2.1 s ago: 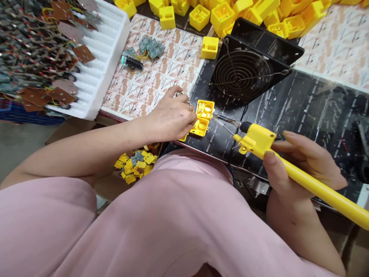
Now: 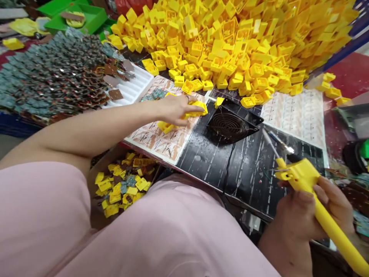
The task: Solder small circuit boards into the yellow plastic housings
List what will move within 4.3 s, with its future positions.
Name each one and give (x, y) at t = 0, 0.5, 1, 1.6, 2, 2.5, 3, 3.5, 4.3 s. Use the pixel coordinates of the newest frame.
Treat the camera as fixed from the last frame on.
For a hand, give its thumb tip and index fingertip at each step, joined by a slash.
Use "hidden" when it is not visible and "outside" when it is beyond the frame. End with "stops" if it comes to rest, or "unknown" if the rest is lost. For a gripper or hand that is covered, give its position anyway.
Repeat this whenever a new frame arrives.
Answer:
yellow soldering gun: (303, 177) (236, 157) (226, 153) (228, 152) (213, 146) (222, 148) (226, 139) (185, 103) (212, 126)
yellow plastic housing: hidden (189, 144) (196, 149) (195, 159) (183, 155) stops
yellow plastic housing: hidden (196, 155) (206, 167) (213, 163) (205, 164) (198, 158) stops
yellow plastic housing: (165, 126) (165, 126) (165, 126) (165, 126) (165, 126) (165, 126) (165, 126) (162, 128) (187, 140)
yellow plastic housing: hidden (178, 119) (178, 119) (178, 119) (178, 119) (178, 119) (178, 119) (176, 118) (204, 140)
yellow plastic housing: hidden (172, 100) (172, 100) (172, 100) (172, 100) (171, 101) (193, 102) stops
left hand: (187, 123)/(202, 114) (191, 158)/(197, 143) (197, 155)/(200, 141) (197, 162)/(201, 148) (182, 148)/(183, 136) (172, 110)/(174, 103) (188, 108)/(193, 91) (159, 121)/(165, 116) (195, 108)/(195, 95)
right hand: (296, 188)/(326, 181) (210, 175)/(214, 164) (212, 165)/(208, 156) (211, 170)/(210, 160) (197, 169)/(197, 156) (203, 164)/(202, 152) (206, 157)/(207, 148) (175, 125)/(177, 115) (206, 147)/(201, 139)

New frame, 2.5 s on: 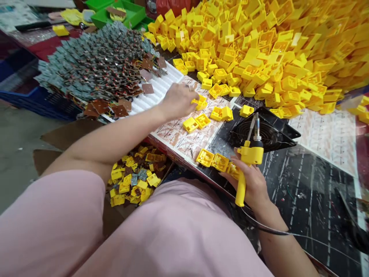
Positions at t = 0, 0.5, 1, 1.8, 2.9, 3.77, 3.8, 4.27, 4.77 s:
yellow soldering gun: (250, 156) (256, 148) (212, 106) (240, 133) (251, 149) (242, 145) (242, 145) (245, 148) (256, 162)
yellow plastic housing: (190, 125) (190, 125) (187, 127) (210, 143) stops
yellow plastic housing: (202, 121) (202, 121) (200, 120) (229, 146) (223, 148) stops
yellow plastic housing: (199, 102) (219, 106) (222, 106) (222, 106) (217, 109) stops
small wired circuit board: (175, 101) (175, 101) (175, 101) (175, 101) (181, 98) (185, 144) (185, 145) (184, 146) (191, 150)
left hand: (199, 111)/(200, 105) (213, 112)/(219, 96) (184, 120)/(188, 116) (221, 112)/(222, 100) (186, 103)/(184, 104) (180, 127)/(182, 123) (178, 128)/(182, 122) (181, 138)/(174, 137) (195, 148)/(195, 149)
right hand: (225, 170)/(229, 158) (230, 164)/(235, 154) (198, 126)/(201, 117) (229, 153)/(226, 144) (236, 162)/(233, 158) (222, 162)/(221, 153) (222, 162)/(222, 153) (224, 164)/(225, 157) unknown

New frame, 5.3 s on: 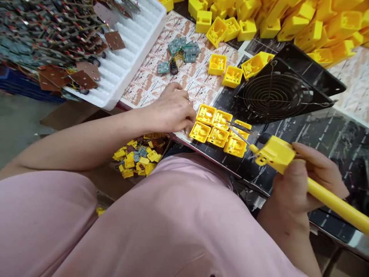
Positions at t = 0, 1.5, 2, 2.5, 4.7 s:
yellow soldering gun: (278, 155) (252, 155) (255, 152) hidden (253, 145)
small wired circuit board: (189, 128) hidden hidden (183, 123) hidden
left hand: (189, 119)/(186, 124) (196, 123)/(194, 128) (196, 123)/(192, 124) (191, 110)/(188, 110) (192, 107)/(192, 88)
right hand: (292, 161)/(308, 148) (244, 165)/(249, 168) (248, 165)/(286, 157) unknown

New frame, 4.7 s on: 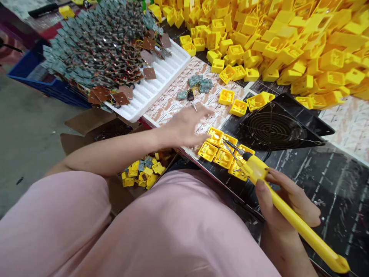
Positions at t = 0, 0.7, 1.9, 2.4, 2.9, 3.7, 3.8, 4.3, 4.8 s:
yellow soldering gun: (256, 169) (263, 165) (252, 181) (250, 177) (239, 187) (237, 188) (234, 186) (250, 185) (271, 169)
small wired circuit board: (182, 95) (190, 91) (189, 115) stops
left hand: (203, 128)/(205, 113) (201, 90)/(196, 91) (200, 146)/(195, 150) (202, 147)/(199, 149) (206, 148)/(200, 149) (206, 149)/(199, 149) (206, 148)/(199, 149) (207, 148)/(200, 149) (196, 124)/(197, 112)
right hand: (255, 178)/(266, 172) (255, 177)/(277, 167) (249, 189)/(272, 179) (246, 185)/(263, 174) (237, 196)/(248, 202) (238, 198)/(246, 204) (237, 198)/(244, 203) (247, 196)/(257, 193) (255, 185)/(293, 171)

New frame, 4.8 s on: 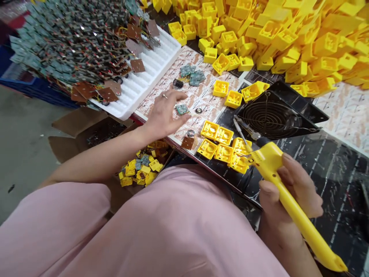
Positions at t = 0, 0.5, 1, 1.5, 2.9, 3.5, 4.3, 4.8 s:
yellow soldering gun: (268, 159) (221, 112) (287, 156) (243, 160) (232, 152) (251, 152) (243, 149) (234, 145)
small wired circuit board: (182, 109) (193, 122) (198, 126) hidden hidden hidden hidden hidden
left hand: (191, 119)/(191, 105) (195, 118)/(197, 121) (200, 126)/(201, 128) (201, 126)/(199, 130) (203, 127)/(198, 128) (202, 128)/(198, 129) (204, 123)/(202, 126) (204, 124)/(201, 126)
right hand: (252, 176)/(289, 160) (208, 131)/(207, 122) (306, 167)/(309, 144) (240, 169)/(253, 163) (233, 161)/(240, 166) (250, 159)/(262, 149) (240, 157)/(254, 149) (230, 154)/(239, 161)

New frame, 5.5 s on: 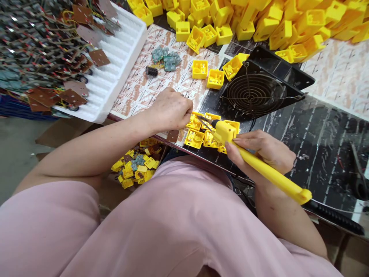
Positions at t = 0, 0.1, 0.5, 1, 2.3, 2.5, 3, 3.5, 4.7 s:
yellow soldering gun: (225, 133) (237, 129) (262, 135) (265, 142) (207, 111) (231, 115) (290, 162) (257, 164) (236, 169)
yellow plastic housing: (212, 140) (212, 140) (212, 140) (212, 140) (201, 141) (203, 143) (203, 143) (203, 143) (206, 141)
yellow plastic housing: (212, 121) (212, 121) (212, 121) (212, 121) (200, 124) (204, 124) stops
small wired circuit board: (159, 64) (159, 64) (159, 64) (160, 63) (174, 92) (176, 91) (175, 97) (178, 102) (179, 99)
left hand: (186, 112)/(184, 116) (185, 106)/(185, 106) (187, 142)/(201, 112) (157, 74)/(165, 67) (175, 117)/(172, 112) (173, 114)/(172, 115) (188, 131)/(190, 133) (191, 135)/(191, 139) (194, 141)/(189, 141)
right hand: (224, 142)/(233, 146) (235, 141)/(248, 133) (259, 145)/(291, 133) (263, 155)/(299, 138) (192, 154)/(194, 128) (205, 148)/(208, 135) (309, 197)/(322, 151) (260, 170)/(284, 160) (238, 180)/(246, 186)

